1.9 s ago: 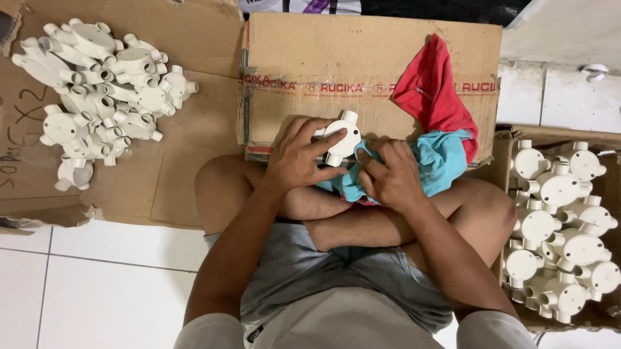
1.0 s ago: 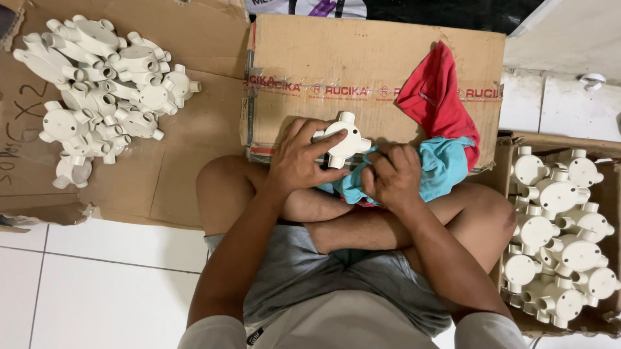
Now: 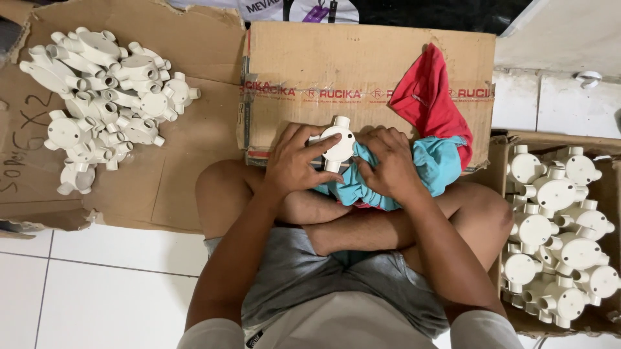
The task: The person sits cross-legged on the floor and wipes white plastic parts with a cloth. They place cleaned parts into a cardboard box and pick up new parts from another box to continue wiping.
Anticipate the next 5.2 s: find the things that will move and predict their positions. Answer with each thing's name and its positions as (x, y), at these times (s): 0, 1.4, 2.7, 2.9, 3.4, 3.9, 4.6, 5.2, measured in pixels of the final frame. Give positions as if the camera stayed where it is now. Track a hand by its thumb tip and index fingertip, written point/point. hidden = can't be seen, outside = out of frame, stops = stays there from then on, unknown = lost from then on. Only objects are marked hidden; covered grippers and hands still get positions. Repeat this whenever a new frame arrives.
left hand: (342, 179)/(340, 138) (343, 170)/(344, 137) (344, 169)/(343, 138) (345, 168)/(345, 132) (341, 167)/(343, 126) (343, 165)/(337, 124) stops
right hand: (357, 157)/(356, 139) (366, 150)/(359, 142) (357, 143)/(347, 134) (346, 158)/(337, 150) (337, 163)/(328, 159) (344, 166)/(335, 160) (367, 148)/(360, 142) (370, 150)/(364, 149)

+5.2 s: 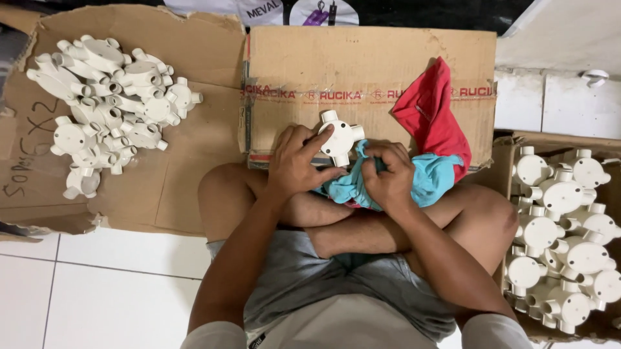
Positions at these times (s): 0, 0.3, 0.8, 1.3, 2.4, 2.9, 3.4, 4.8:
left hand: (345, 167)/(334, 125) (344, 167)/(334, 126) (348, 159)/(335, 127) (345, 158)/(329, 130) (342, 160)/(329, 135) (344, 162)/(332, 137) (341, 163)/(338, 139) (334, 169)/(337, 142)
right hand: (371, 155)/(364, 154) (356, 172)/(352, 174) (378, 152)/(369, 149) (366, 169)/(361, 168) (362, 155)/(355, 156) (362, 156)/(357, 155) (361, 155)/(355, 152) (390, 148)/(387, 139)

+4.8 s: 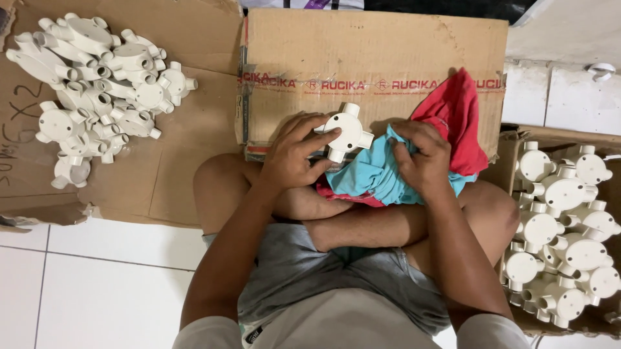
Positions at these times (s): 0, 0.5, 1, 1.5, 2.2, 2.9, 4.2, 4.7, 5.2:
turquoise and red cloth: (441, 160) (439, 169) (436, 174) (434, 173) stops
left hand: (335, 161)/(339, 133) (335, 162)/(341, 135) (337, 162)/(342, 133) (337, 162)/(341, 134) (339, 161)/(344, 134) (345, 160)/(342, 132) (345, 161)/(341, 130) (345, 154)/(338, 128) (343, 146)/(335, 131)
right hand: (394, 139)/(391, 130) (383, 151)/(376, 147) (364, 155)/(362, 152) (361, 152)/(362, 152) (367, 139)/(366, 128) (363, 155)/(360, 146) (362, 164)/(355, 164) (365, 162)/(358, 162) (358, 157)/(348, 149)

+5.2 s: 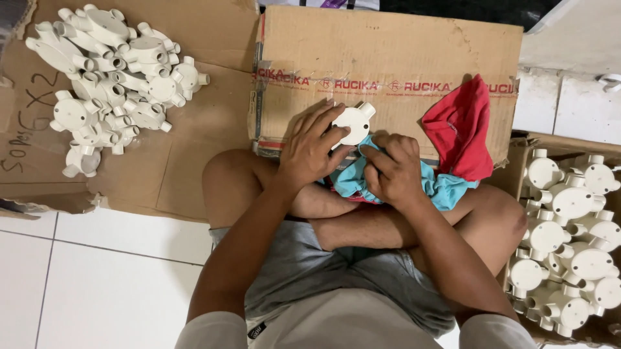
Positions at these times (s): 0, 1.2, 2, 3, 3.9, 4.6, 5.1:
white plastic junction box: (351, 126) (352, 132) (349, 136) (350, 135) (347, 120) (336, 130) (340, 121)
turquoise and red cloth: (441, 175) (443, 177) (442, 179) (443, 178) (443, 135) (435, 118) (431, 114)
left hand: (354, 145)/(347, 131) (352, 166)/(358, 134) (354, 172)/(356, 138) (352, 169)/(355, 134) (351, 154)/(349, 116) (335, 167)/(336, 125) (346, 156)/(343, 106)
right hand: (369, 157)/(359, 149) (371, 156)/(366, 148) (382, 147)/(373, 141) (381, 170)/(373, 166) (404, 158)/(378, 141) (399, 115)/(379, 107) (386, 132)/(383, 131)

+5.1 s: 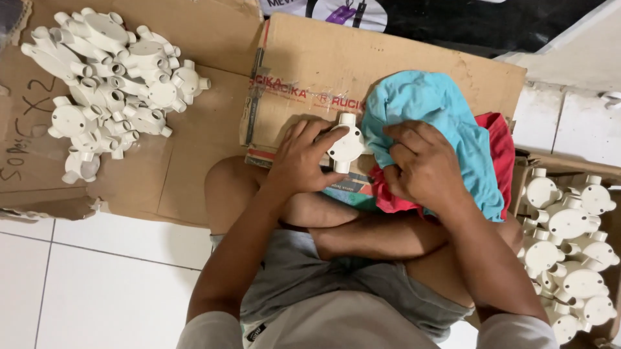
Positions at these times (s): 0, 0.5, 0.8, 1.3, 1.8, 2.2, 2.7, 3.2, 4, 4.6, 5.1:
white plastic junction box: (344, 142) (346, 146) (346, 146) (342, 134) (490, 140) (619, 205) outside outside outside outside (618, 201)
turquoise and red cloth: (437, 141) (439, 150) (439, 151) (445, 151) (425, 145) stops
left hand: (349, 176)/(349, 129) (352, 179)/(349, 132) (351, 175)/(349, 133) (341, 171)/(339, 124) (461, 187)/(500, 112) (576, 242)/outside (609, 307)/outside outside (612, 308)/outside (595, 207)/outside (594, 206)/outside
right hand: (391, 157)/(388, 156) (375, 154)/(367, 137) (373, 160)/(366, 139) (386, 148)/(379, 125) (498, 170)/(517, 145) (604, 230)/outside outside outside outside outside (599, 225)/outside

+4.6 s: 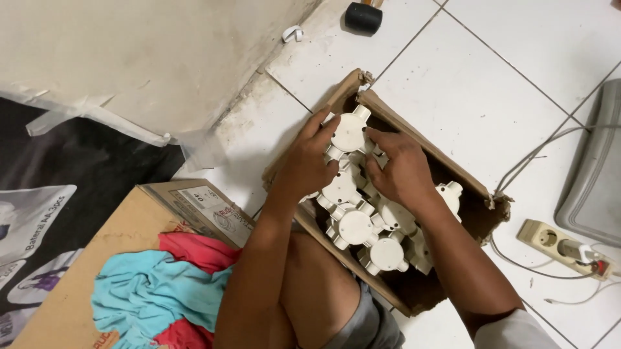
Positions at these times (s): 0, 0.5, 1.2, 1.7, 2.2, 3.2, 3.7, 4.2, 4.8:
left hand: (331, 164)/(337, 118) (332, 161)/(337, 122) (337, 166)/(332, 121) (277, 196)/(263, 148) (153, 325)/(100, 299) outside outside outside outside
right hand: (365, 155)/(363, 130) (361, 156)/(362, 127) (357, 156)/(347, 127) (311, 177)/(295, 142) (174, 294)/(131, 273) outside outside outside outside

